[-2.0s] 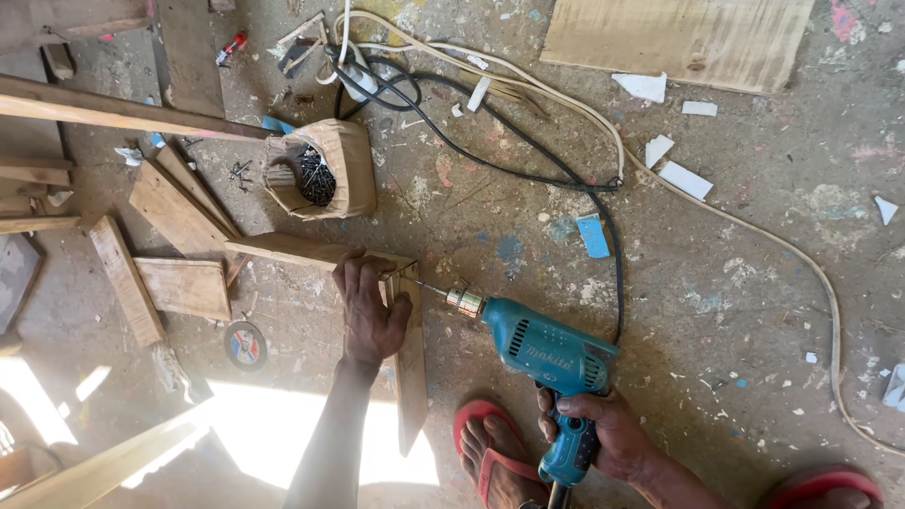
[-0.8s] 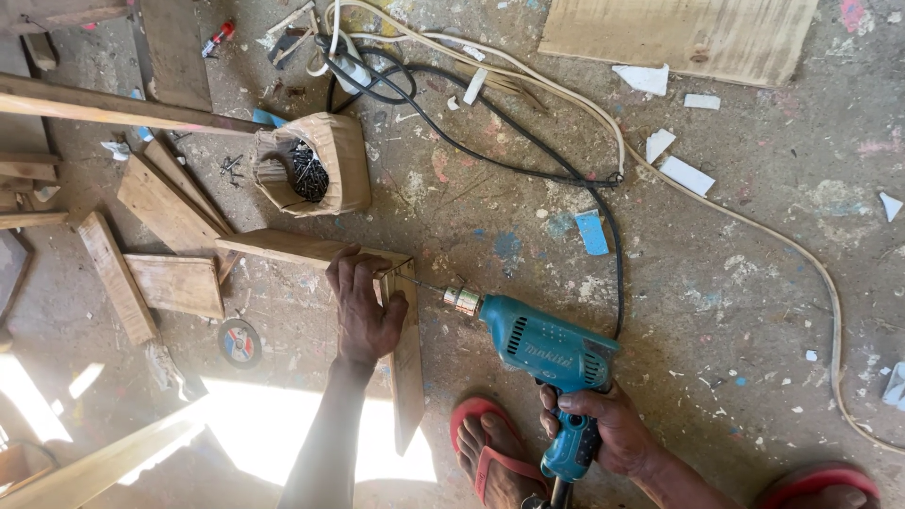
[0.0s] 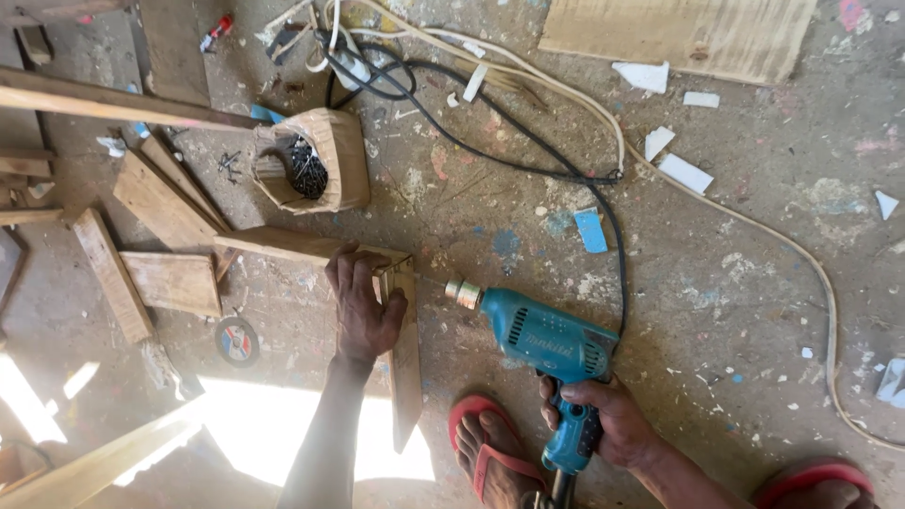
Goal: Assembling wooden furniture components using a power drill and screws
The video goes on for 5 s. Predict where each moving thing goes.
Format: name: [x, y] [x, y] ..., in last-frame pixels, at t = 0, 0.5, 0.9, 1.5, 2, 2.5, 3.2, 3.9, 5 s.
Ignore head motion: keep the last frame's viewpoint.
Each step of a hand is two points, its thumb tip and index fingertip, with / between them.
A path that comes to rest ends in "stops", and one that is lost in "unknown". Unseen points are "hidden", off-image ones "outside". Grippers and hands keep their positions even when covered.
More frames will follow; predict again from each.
teal power drill: [552, 344] [574, 332] [563, 338] [606, 325] [630, 310] [637, 312] [594, 384] [608, 350] [687, 299]
thin metal nail bit: [431, 283] [455, 266] [436, 278] [468, 273] hidden hidden hidden hidden hidden
thin metal nail bit: hidden hidden hidden hidden hidden hidden [419, 297] [448, 282] hidden
left hand: [396, 299]/[392, 264] [393, 300]/[388, 265] [395, 300]/[387, 264] [443, 270]/[457, 257] [311, 165]/[316, 168] [324, 192]/[329, 183] [446, 272]/[460, 279] [476, 248]/[473, 286] [556, 332]/[549, 312]
right hand: [571, 402]/[552, 378] [596, 387]/[573, 366] [585, 393]/[564, 369] [631, 384]/[604, 369] [660, 370]/[628, 325] [665, 378]/[625, 338] [638, 476]/[575, 410] [622, 417]/[595, 389] [723, 370]/[676, 325]

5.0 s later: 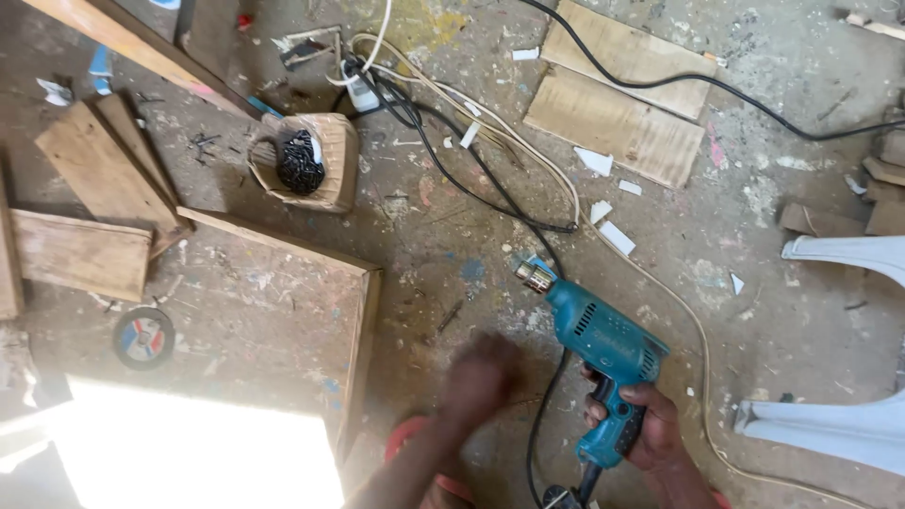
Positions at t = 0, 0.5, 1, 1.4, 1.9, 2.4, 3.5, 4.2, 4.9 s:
teal power drill: [607, 341] [598, 351] [561, 363] [564, 358] [543, 361] [538, 363] [531, 381] [521, 387] [517, 381]
thin metal nail bit: hidden hidden [427, 285] [435, 290] [390, 274] [419, 296] hidden hidden hidden
left hand: [502, 362]/[499, 344] [494, 367]/[495, 354] [412, 289]/[422, 275] [421, 296]/[429, 274] [404, 290]/[385, 255] [407, 293]/[412, 278] [391, 282]/[431, 320] [388, 274]/[427, 297] [396, 265]/[437, 293]
right hand: [630, 396]/[596, 363] [624, 409]/[589, 381] [588, 419]/[552, 396] [588, 419]/[551, 401] [569, 424]/[533, 405] [562, 425]/[527, 406] [546, 441]/[525, 425] [520, 450]/[507, 411] [525, 446]/[513, 395]

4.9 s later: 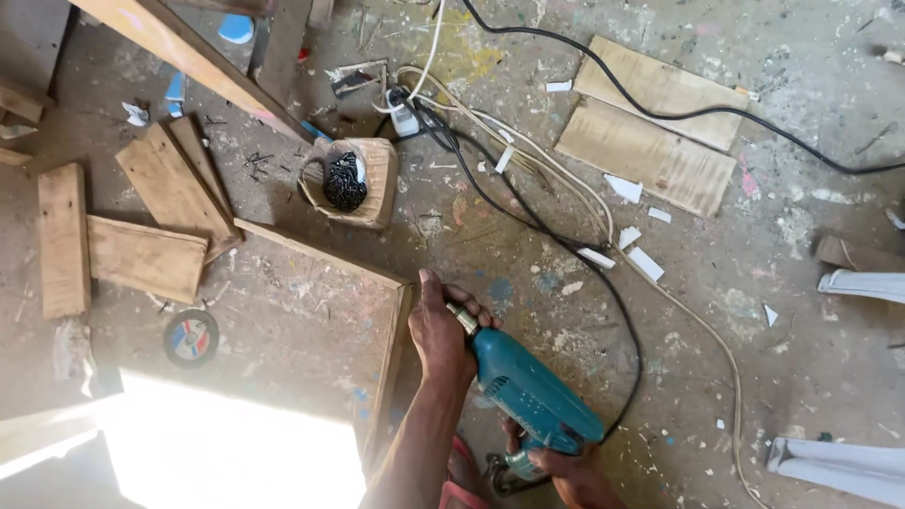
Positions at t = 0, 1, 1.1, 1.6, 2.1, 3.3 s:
teal power drill: [534, 394] [536, 378] [523, 376] [507, 369] [499, 369] [498, 368]
thin metal nail bit: hidden [442, 299] [432, 301] [420, 296] stops
left hand: [420, 274]/[458, 303] [417, 333]/[385, 262] [413, 323]/[388, 267] [405, 311]/[398, 268] [406, 309]/[393, 256] [405, 307]/[401, 267]
right hand: [541, 461]/[530, 409] [550, 432]/[522, 395] [540, 431]/[509, 398] [524, 423]/[494, 393] [514, 422]/[486, 390] [515, 421]/[483, 392]

